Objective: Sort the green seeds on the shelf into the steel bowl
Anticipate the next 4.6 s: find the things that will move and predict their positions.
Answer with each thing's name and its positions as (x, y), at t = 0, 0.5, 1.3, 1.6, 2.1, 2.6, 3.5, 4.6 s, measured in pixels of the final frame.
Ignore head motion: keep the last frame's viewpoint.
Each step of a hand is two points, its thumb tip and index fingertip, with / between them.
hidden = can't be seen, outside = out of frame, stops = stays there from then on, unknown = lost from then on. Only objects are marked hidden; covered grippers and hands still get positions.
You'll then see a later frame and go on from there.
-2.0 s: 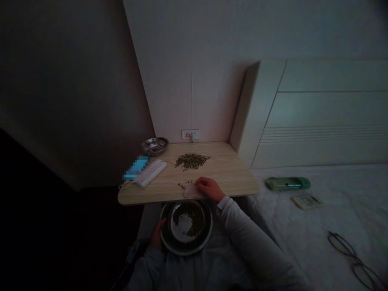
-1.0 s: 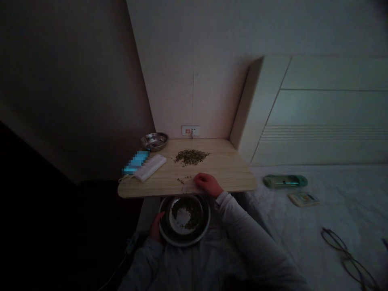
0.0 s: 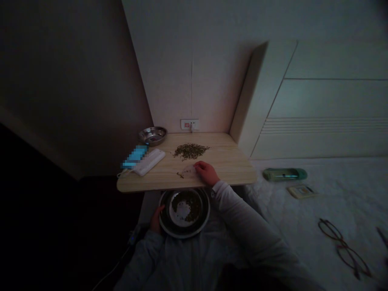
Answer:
clear plastic scraper: (189, 171) (189, 173) (188, 172) (188, 175) (186, 175) (186, 176) (182, 173) (181, 178)
right hand: (197, 168)/(194, 168) (197, 169)/(194, 169) (196, 170)/(193, 169) (195, 171)/(192, 170) (195, 171)/(192, 170) (195, 172)/(191, 172) (188, 169)/(185, 169) (188, 173)/(186, 174)

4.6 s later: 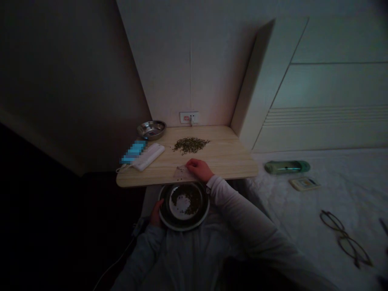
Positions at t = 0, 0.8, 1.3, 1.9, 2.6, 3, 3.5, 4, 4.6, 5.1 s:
clear plastic scraper: (181, 172) (180, 174) (181, 175) (181, 176) (182, 162) (180, 166) (179, 166) (179, 168) (178, 172) (179, 174)
left hand: (164, 200)/(166, 200) (163, 198)/(167, 197) (163, 198)/(166, 197) (163, 199)/(167, 197) (163, 198)/(168, 194) (162, 199)/(167, 196) (161, 199)/(166, 197) (162, 198)/(168, 195) (161, 199)/(166, 196) (162, 199)/(169, 192)
right hand: (188, 167)/(186, 168) (187, 168)/(185, 168) (187, 169)/(185, 169) (187, 169)/(185, 170) (189, 159)/(187, 159) (187, 162)/(185, 161) (187, 162)/(185, 162) (186, 165)/(184, 165) (184, 167)/(183, 167) (184, 168)/(183, 169)

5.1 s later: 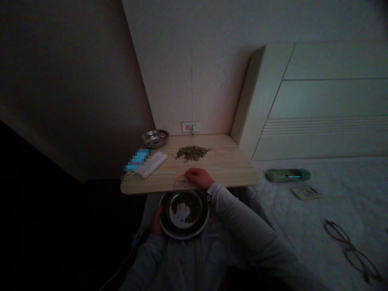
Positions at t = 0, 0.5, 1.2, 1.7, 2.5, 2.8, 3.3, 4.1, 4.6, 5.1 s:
clear plastic scraper: (181, 182) (182, 176) (181, 176) (184, 172) (186, 169) (185, 170) stops
right hand: (187, 176)/(185, 177) (189, 173)/(186, 172) (188, 174)/(187, 172) (190, 172)/(189, 170) (194, 166)/(191, 165) (194, 167)/(190, 166) stops

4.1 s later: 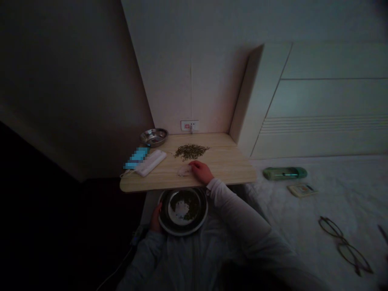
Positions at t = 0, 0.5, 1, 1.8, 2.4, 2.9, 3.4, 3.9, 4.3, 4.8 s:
clear plastic scraper: (184, 170) (184, 170) (185, 171) (179, 175) (178, 179) (177, 181) (184, 172) stops
right hand: (192, 166)/(188, 166) (192, 166)/(188, 165) (192, 166)/(188, 166) (187, 170)/(183, 169) (186, 174)/(182, 172) (185, 177)/(182, 175) (192, 168)/(189, 167) stops

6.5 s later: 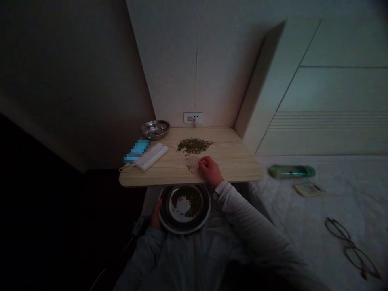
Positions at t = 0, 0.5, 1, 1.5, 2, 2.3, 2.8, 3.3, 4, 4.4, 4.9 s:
clear plastic scraper: (193, 163) (202, 167) (202, 171) (198, 177) (199, 168) (199, 167) (199, 168) (197, 170) (193, 178) (201, 161) (198, 161)
right hand: (200, 162)/(199, 162) (211, 164)/(210, 164) (210, 168)/(209, 169) (205, 173)/(205, 173) (206, 165)/(206, 165) (207, 164)/(206, 165) (207, 165)/(205, 165) (204, 166)/(203, 167) (200, 173)/(199, 174) (207, 157)/(206, 158) (205, 159)/(204, 159)

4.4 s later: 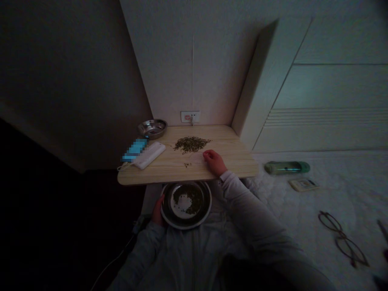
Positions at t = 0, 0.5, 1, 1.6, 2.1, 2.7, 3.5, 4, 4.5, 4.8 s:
clear plastic scraper: (198, 158) (195, 159) (193, 162) (195, 160) (192, 165) stops
right hand: (204, 155)/(203, 156) (202, 156)/(201, 157) (201, 158)/(200, 159) (202, 158)/(201, 159) (200, 161)/(199, 162) stops

